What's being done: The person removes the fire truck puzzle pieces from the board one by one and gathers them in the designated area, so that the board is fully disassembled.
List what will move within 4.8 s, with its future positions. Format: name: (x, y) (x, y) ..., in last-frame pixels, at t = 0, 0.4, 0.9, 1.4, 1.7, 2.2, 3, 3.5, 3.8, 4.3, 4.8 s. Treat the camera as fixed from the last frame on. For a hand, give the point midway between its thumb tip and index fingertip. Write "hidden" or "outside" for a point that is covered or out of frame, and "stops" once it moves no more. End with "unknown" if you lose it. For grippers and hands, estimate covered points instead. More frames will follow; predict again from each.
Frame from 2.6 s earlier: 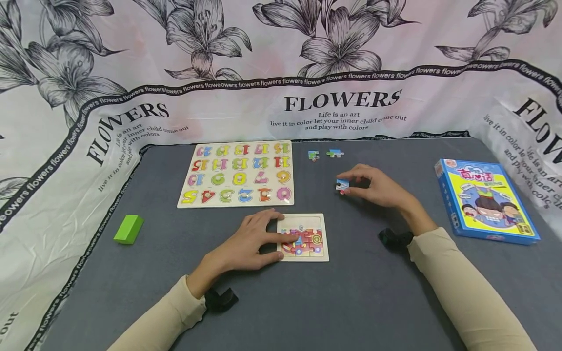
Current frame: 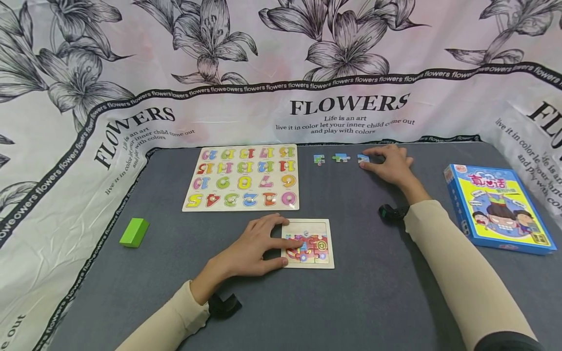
right hand: (366, 158) (367, 157) (367, 157) (367, 155) (366, 155) (345, 171) (326, 197) (324, 202) (320, 207) (312, 225) (304, 237)

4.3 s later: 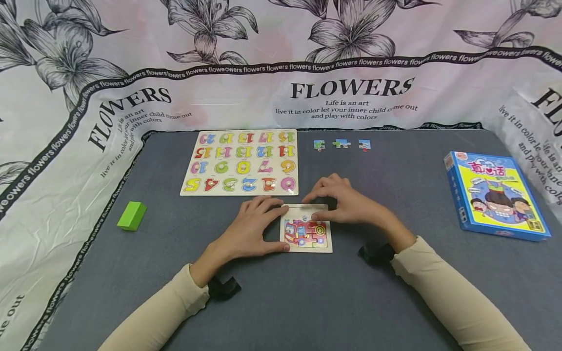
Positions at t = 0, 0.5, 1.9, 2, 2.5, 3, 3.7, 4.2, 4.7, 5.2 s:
fire truck cab jigsaw piece: (292, 228) (292, 228) (293, 228) (293, 229) (293, 229) (294, 228) (294, 228) (294, 228) (298, 220) (306, 206)
right hand: (312, 212) (304, 224) (303, 225) (303, 225) (303, 224) (299, 227) (297, 226) (297, 224) (300, 219) (308, 206)

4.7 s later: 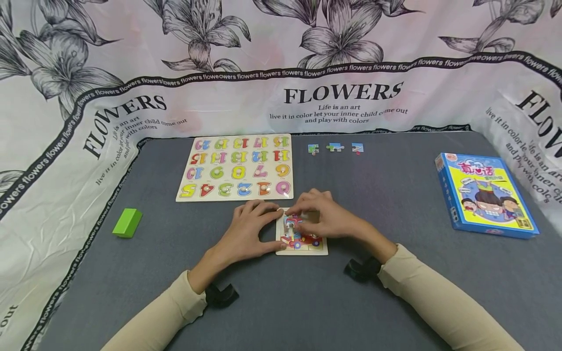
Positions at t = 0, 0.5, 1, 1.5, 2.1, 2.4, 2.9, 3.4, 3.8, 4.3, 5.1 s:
fire truck cab jigsaw piece: (292, 222) (299, 208) (310, 191) (320, 176) (318, 169) (316, 167) stops
right hand: (295, 222) (302, 208) (312, 191) (323, 175) (322, 168) (319, 167) (318, 167) (323, 166) stops

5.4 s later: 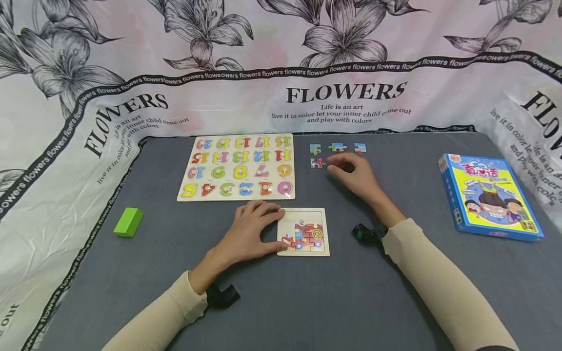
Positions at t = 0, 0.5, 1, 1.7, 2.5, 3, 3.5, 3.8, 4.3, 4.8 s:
right hand: (333, 165) (323, 180) (309, 208) (306, 227) stops

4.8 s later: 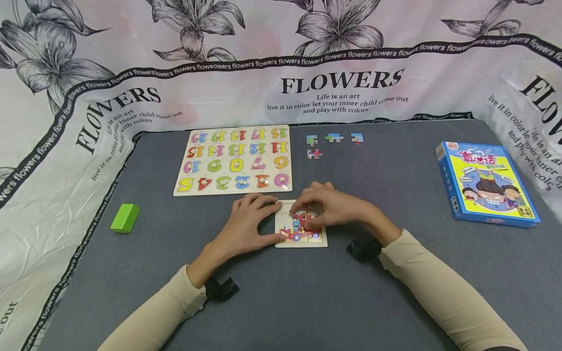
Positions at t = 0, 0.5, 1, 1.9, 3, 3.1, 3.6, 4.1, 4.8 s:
red and blue jigsaw piece: (300, 220) (302, 208) (310, 194) (334, 166) (334, 156) stops
right hand: (303, 220) (304, 207) (312, 194) (336, 165) (337, 154) (337, 155) (342, 155) (342, 153) (339, 169)

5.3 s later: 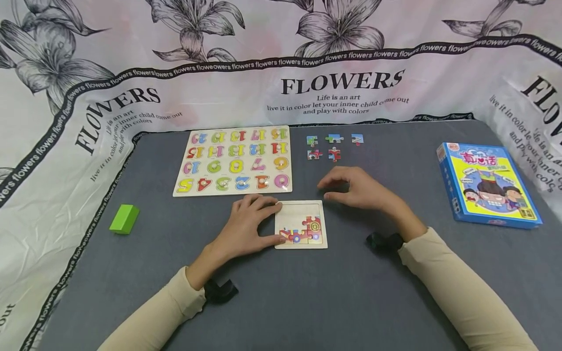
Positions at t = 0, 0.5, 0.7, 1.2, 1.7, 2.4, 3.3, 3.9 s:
right hand: (326, 194) (315, 223) (315, 224) (315, 225) (315, 226) (315, 226) (315, 225) (315, 218)

